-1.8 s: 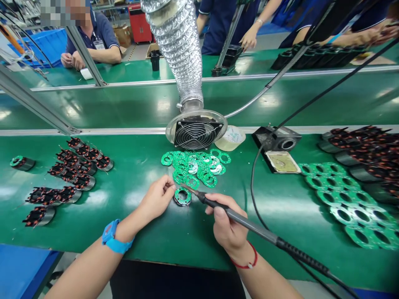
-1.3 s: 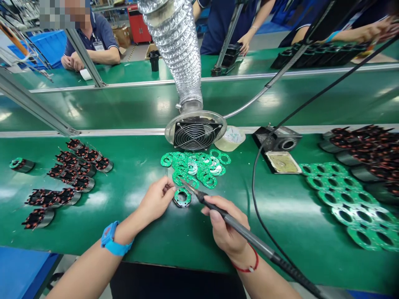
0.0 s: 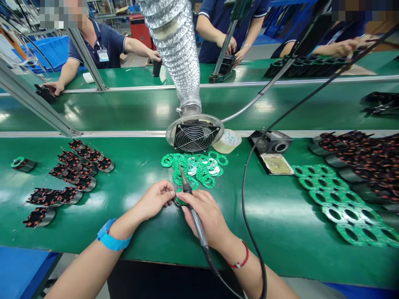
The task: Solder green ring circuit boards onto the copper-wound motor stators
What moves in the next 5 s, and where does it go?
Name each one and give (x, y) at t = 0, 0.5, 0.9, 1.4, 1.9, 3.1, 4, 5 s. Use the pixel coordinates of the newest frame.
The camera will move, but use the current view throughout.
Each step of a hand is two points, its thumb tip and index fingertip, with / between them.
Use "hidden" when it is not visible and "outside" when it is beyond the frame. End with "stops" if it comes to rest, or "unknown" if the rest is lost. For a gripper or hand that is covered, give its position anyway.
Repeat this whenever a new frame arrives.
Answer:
soldering iron: (196, 218) (240, 217) (238, 216) (208, 211) (203, 206) (193, 207) (234, 219) (199, 207)
left hand: (178, 193)/(174, 195) (173, 192)/(172, 195) (172, 192)/(172, 194) (172, 191)/(171, 194) (175, 202)/(176, 202) (175, 187)/(173, 192) (173, 193)/(170, 196) (170, 192)/(171, 192)
right hand: (186, 206)/(177, 194) (215, 207)/(204, 200) (213, 207)/(202, 202) (194, 201)/(189, 185) (189, 202)/(188, 182) (178, 204)/(184, 184) (207, 210)/(200, 204) (185, 201)/(184, 183)

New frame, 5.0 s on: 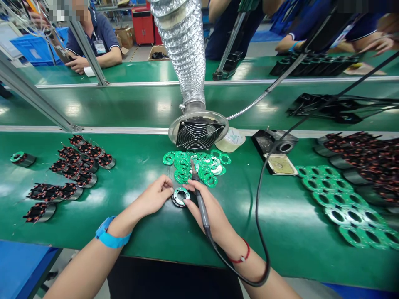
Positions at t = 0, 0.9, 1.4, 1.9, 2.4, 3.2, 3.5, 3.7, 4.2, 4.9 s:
soldering iron: (201, 206) (200, 203) (211, 203) (252, 168) (261, 169) (227, 190) (199, 191) (196, 196) (197, 196) (238, 215)
motor stator with green ring board: (180, 198) (190, 195) (196, 205) (167, 154) (163, 117) (129, 121) stops
copper-wound motor stator: (107, 162) (107, 162) (107, 162) (107, 162) (107, 162) (124, 182) (156, 200) (162, 198) (159, 198) (172, 187)
copper-wound motor stator: (87, 179) (87, 179) (87, 179) (87, 179) (87, 179) (94, 188) (98, 185) stops
left hand: (172, 190)/(172, 190) (183, 201)/(183, 179) (185, 201)/(180, 174) (161, 160)/(156, 147) (166, 124)/(159, 115) (133, 193)/(127, 183) (156, 209)/(152, 189) (162, 206)/(161, 191) (156, 204)/(164, 192) (170, 192)/(180, 180)
right hand: (186, 199)/(186, 181) (186, 199)/(189, 183) (196, 195)/(198, 179) (237, 156)/(238, 143) (250, 162)/(249, 150) (215, 181)/(213, 171) (194, 190)/(191, 176) (197, 195)/(186, 182) (196, 196)/(186, 178) (210, 200)/(202, 194)

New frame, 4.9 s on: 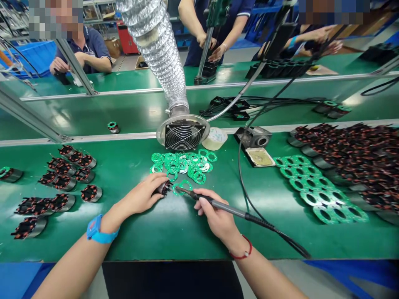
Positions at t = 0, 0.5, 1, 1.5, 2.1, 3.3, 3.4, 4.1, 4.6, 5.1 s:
soldering iron: (224, 208) (221, 205) (221, 207) (221, 208) (213, 222) (216, 218) (217, 218) (209, 214) (214, 216) (189, 212)
copper-wound motor stator: (163, 188) (164, 185) (165, 184) (164, 184) (164, 183) (165, 184) (165, 184) (159, 191) (164, 202) (166, 202)
green ring circuit board: (178, 189) (178, 189) (178, 189) (178, 189) (178, 189) (178, 189) (178, 189) (178, 189) (186, 192) (180, 204)
left hand: (162, 194)/(171, 180) (159, 191)/(172, 180) (160, 191)/(171, 182) (161, 191)/(170, 181) (161, 190)/(171, 181) (159, 190)/(173, 182) (159, 190)/(173, 182) (161, 200)/(163, 184) (166, 218)/(169, 191) (170, 213)/(170, 197)
right hand: (199, 197)/(192, 192) (197, 196)/(190, 193) (197, 198)/(190, 194) (197, 198)/(191, 194) (195, 208)/(187, 200) (194, 206)/(188, 199) (195, 206)/(189, 200) (194, 199)/(189, 190) (192, 199)/(195, 188) (174, 208)/(174, 187)

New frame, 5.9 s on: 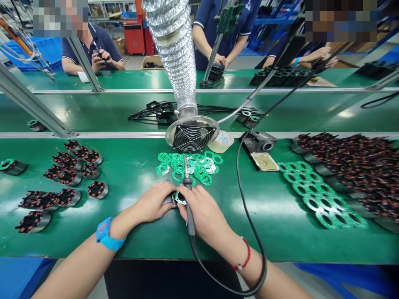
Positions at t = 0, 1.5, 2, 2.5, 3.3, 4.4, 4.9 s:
soldering iron: (190, 212) (192, 210) (190, 209) (214, 209) (198, 206) (196, 211) (225, 214)
left hand: (176, 204)/(179, 193) (171, 206)/(175, 191) (177, 191)/(174, 194) (172, 190)/(169, 191) stops
right hand: (180, 202)/(174, 187) (183, 204)/(177, 188) (179, 202)/(176, 185) (194, 198)/(191, 184) (185, 198)/(179, 183) (184, 199)/(177, 186) (202, 202)/(194, 198)

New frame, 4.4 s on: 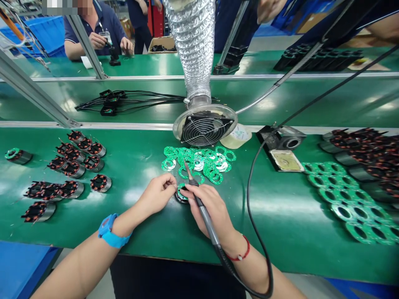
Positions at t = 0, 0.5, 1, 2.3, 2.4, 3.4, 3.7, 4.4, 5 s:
soldering iron: (204, 214) (240, 222) (211, 210) (196, 214) (198, 215) (242, 219) (246, 220) (242, 220) (205, 209)
left hand: (175, 186)/(175, 190) (175, 186)/(175, 190) (176, 186)/(175, 190) (179, 188)/(179, 188) (179, 188)/(179, 189) (180, 183)/(174, 186) (179, 185)/(174, 186) (180, 184)/(175, 185) (181, 206)/(181, 180)
right hand: (191, 199)/(184, 186) (212, 205)/(203, 200) (197, 197)/(193, 178) (184, 205)/(179, 186) (186, 203)/(180, 185) (212, 204)/(207, 192) (211, 205)/(205, 197) (212, 200)/(211, 185) (190, 196)/(191, 179)

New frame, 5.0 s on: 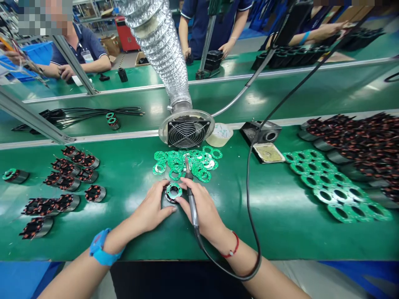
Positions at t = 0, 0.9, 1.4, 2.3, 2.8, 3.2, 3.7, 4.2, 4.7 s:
soldering iron: (193, 207) (188, 205) (185, 205) (226, 163) (240, 171) (244, 170) (261, 178) (238, 182) (193, 188)
copper-wound motor stator: (173, 194) (175, 191) (174, 192) hidden hidden hidden (135, 126) stops
copper-wound motor stator: (95, 194) (95, 194) (95, 194) (95, 194) (95, 194) (95, 194) (95, 194) (106, 204) (156, 200)
green ring circuit board: (174, 191) (175, 190) (175, 189) hidden hidden hidden (134, 123) stops
right hand: (179, 197)/(178, 180) (174, 199)/(176, 179) (175, 197)/(173, 180) (219, 156)/(215, 145) (229, 161)/(228, 145) (236, 155)/(235, 141) (241, 158)/(237, 146) (215, 173)/(216, 160) (189, 188)/(181, 177)

